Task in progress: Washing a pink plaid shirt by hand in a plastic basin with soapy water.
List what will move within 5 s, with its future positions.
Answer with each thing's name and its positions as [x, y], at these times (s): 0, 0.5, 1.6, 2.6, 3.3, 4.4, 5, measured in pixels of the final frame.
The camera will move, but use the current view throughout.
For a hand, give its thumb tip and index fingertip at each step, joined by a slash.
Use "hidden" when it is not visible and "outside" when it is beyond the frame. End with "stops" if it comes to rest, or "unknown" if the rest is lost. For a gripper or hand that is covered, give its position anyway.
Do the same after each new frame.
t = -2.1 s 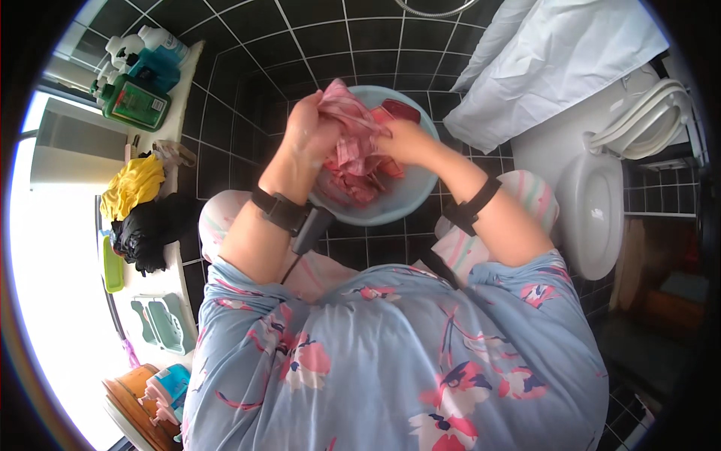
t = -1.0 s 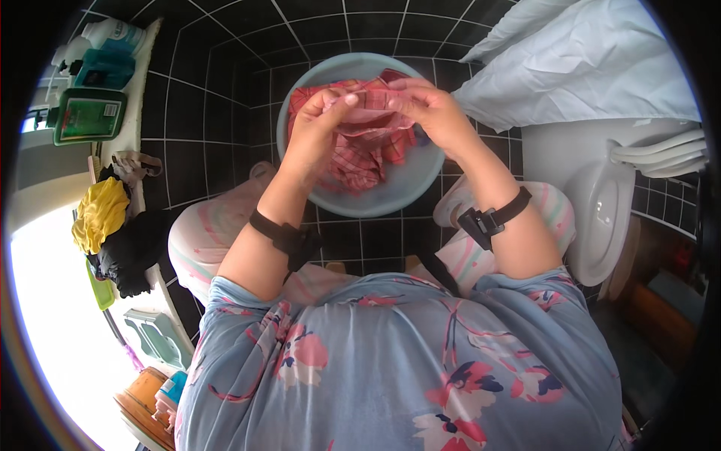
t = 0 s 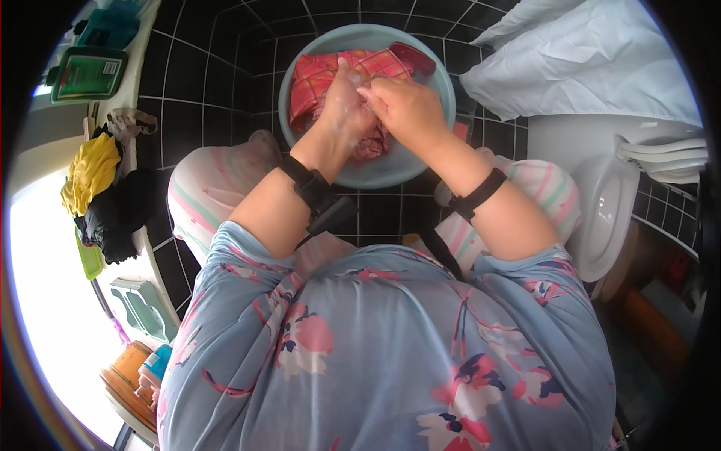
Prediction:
left hand: [342, 57]/[361, 74] [340, 65]/[359, 77] [346, 63]/[371, 69] [350, 61]/[375, 70] [340, 67]/[364, 72] [344, 64]/[369, 76] [344, 72]/[369, 78]
right hand: [362, 101]/[381, 105] [344, 110]/[360, 112] [353, 84]/[372, 97] [340, 110]/[365, 117] [332, 114]/[354, 115] [344, 98]/[366, 109] [336, 119]/[356, 119]

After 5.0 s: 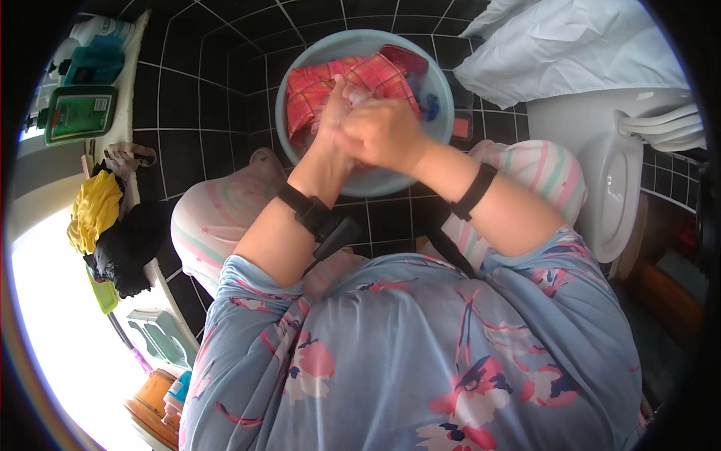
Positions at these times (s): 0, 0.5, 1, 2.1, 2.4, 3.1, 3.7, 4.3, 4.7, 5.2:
pink plaid shirt: [344, 92] [344, 89] [348, 99] [362, 105] [342, 97] [345, 97] [346, 97] [348, 97] [353, 96] [343, 96]
left hand: [340, 81]/[366, 85] [346, 77]/[378, 81] [347, 75]/[379, 77] [329, 63]/[352, 64] [329, 65]/[364, 78] [337, 80]/[362, 81] [349, 82]/[372, 80] [337, 77]/[359, 88] [339, 74]/[362, 84] [333, 96]/[357, 100]
right hand: [338, 130]/[358, 128] [350, 105]/[375, 114] [360, 83]/[376, 96] [377, 70]/[392, 67] [352, 109]/[354, 94] [338, 118]/[343, 104] [355, 96]/[361, 87] [334, 141]/[358, 140] stops

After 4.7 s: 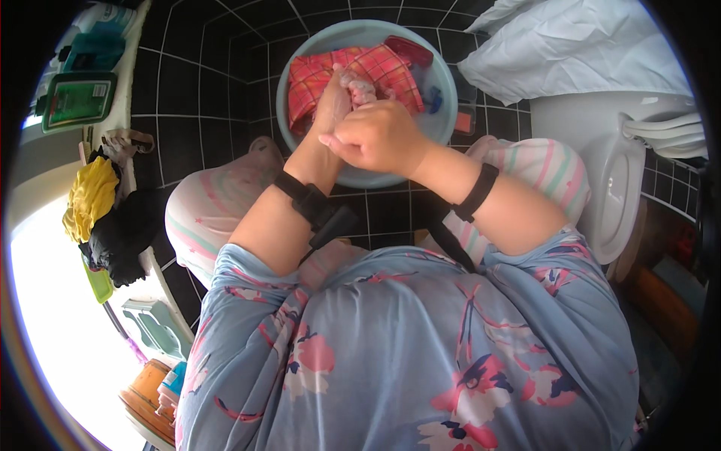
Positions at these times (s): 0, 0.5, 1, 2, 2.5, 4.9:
pink plaid shirt: [355, 85] [344, 85] [338, 84] [356, 92] [367, 96] [344, 88]
left hand: [341, 63]/[364, 74] [334, 85]/[359, 89] [349, 68]/[380, 70] [380, 86]/[388, 89] [348, 61]/[365, 60] [323, 66]/[342, 75]
right hand: [332, 133]/[358, 134] [334, 131]/[358, 130] [347, 97]/[371, 105] [382, 62]/[391, 58] [394, 39]/[386, 44] [324, 124]/[354, 123]

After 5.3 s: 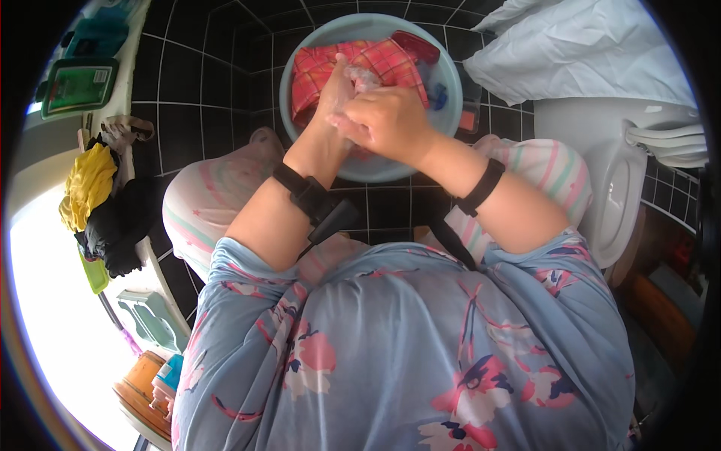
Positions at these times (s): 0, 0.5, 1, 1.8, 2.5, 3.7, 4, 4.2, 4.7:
pink plaid shirt: [355, 79] [343, 78] [345, 78] [367, 89] [356, 78] [353, 77] [350, 81] [362, 78] [343, 75]
left hand: [339, 55]/[358, 75] [348, 62]/[379, 67] [353, 58]/[395, 63] [349, 47]/[364, 60] [327, 44]/[349, 61] [341, 62]/[375, 66] [359, 62]/[391, 66] [344, 60]/[370, 69] [365, 60]/[396, 68]
right hand: [337, 121]/[362, 121] [358, 80]/[378, 90] [360, 82]/[380, 91] [381, 75]/[377, 71] [362, 100]/[354, 93] [348, 108]/[360, 106] [368, 76]/[380, 87] [341, 112]/[357, 109] [362, 95]/[362, 86]

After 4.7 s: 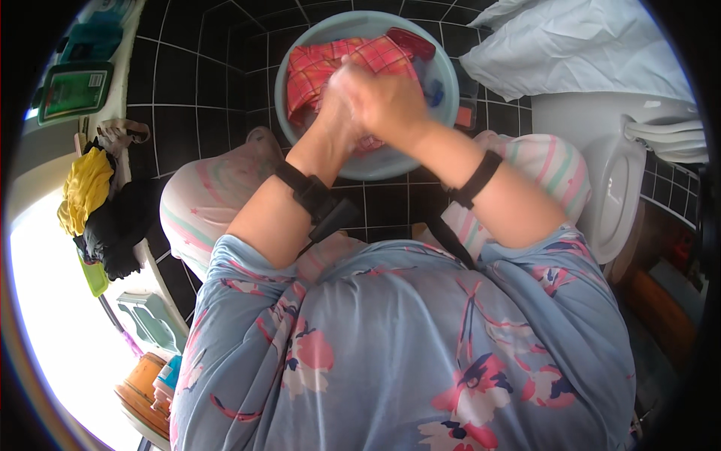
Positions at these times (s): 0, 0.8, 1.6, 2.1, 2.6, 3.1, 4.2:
pink plaid shirt: [336, 73] [347, 69] [349, 73] [339, 77] [336, 80] [366, 91] [360, 89]
left hand: [359, 58]/[390, 65] [355, 66]/[377, 78] [355, 62]/[381, 68] [359, 64]/[388, 70] [355, 62]/[383, 66] [341, 44]/[359, 50] [336, 51]/[355, 59]
right hand: [355, 93]/[355, 84] [335, 100]/[337, 90] [330, 114]/[330, 106] [352, 85]/[354, 79] [354, 84]/[353, 74] [385, 82]/[388, 72] [390, 63]/[383, 50]

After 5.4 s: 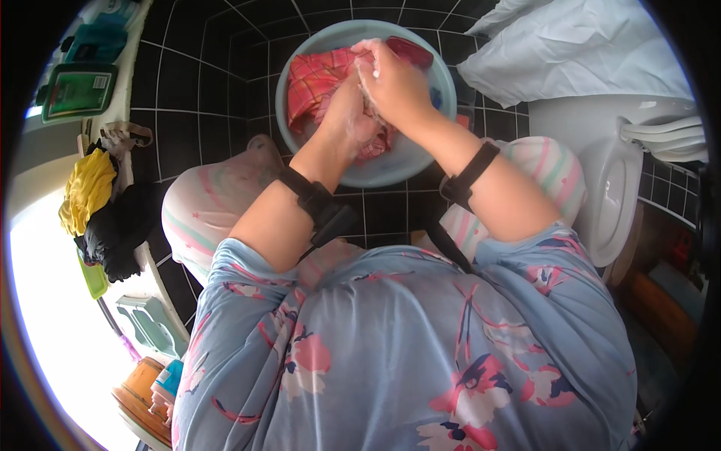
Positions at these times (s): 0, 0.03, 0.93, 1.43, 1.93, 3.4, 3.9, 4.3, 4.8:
pink plaid shirt: [336, 88] [338, 89] [335, 86] [341, 82] [346, 85] [332, 86] [359, 102] [359, 93] [360, 91]
left hand: [360, 62]/[378, 65] [363, 62]/[382, 66] [368, 67]/[387, 74] [349, 66]/[368, 79] [340, 68]/[353, 89] [351, 62]/[386, 70] [300, 54]/[341, 46] [332, 66]/[358, 66] [373, 89]/[374, 80]
right hand: [349, 85]/[346, 69] [355, 77]/[352, 62] [357, 85]/[349, 76] [342, 109]/[330, 98] [335, 124]/[323, 111] [358, 92]/[356, 80] [385, 54]/[397, 54] [385, 64]/[384, 51] [462, 19]/[427, 15]

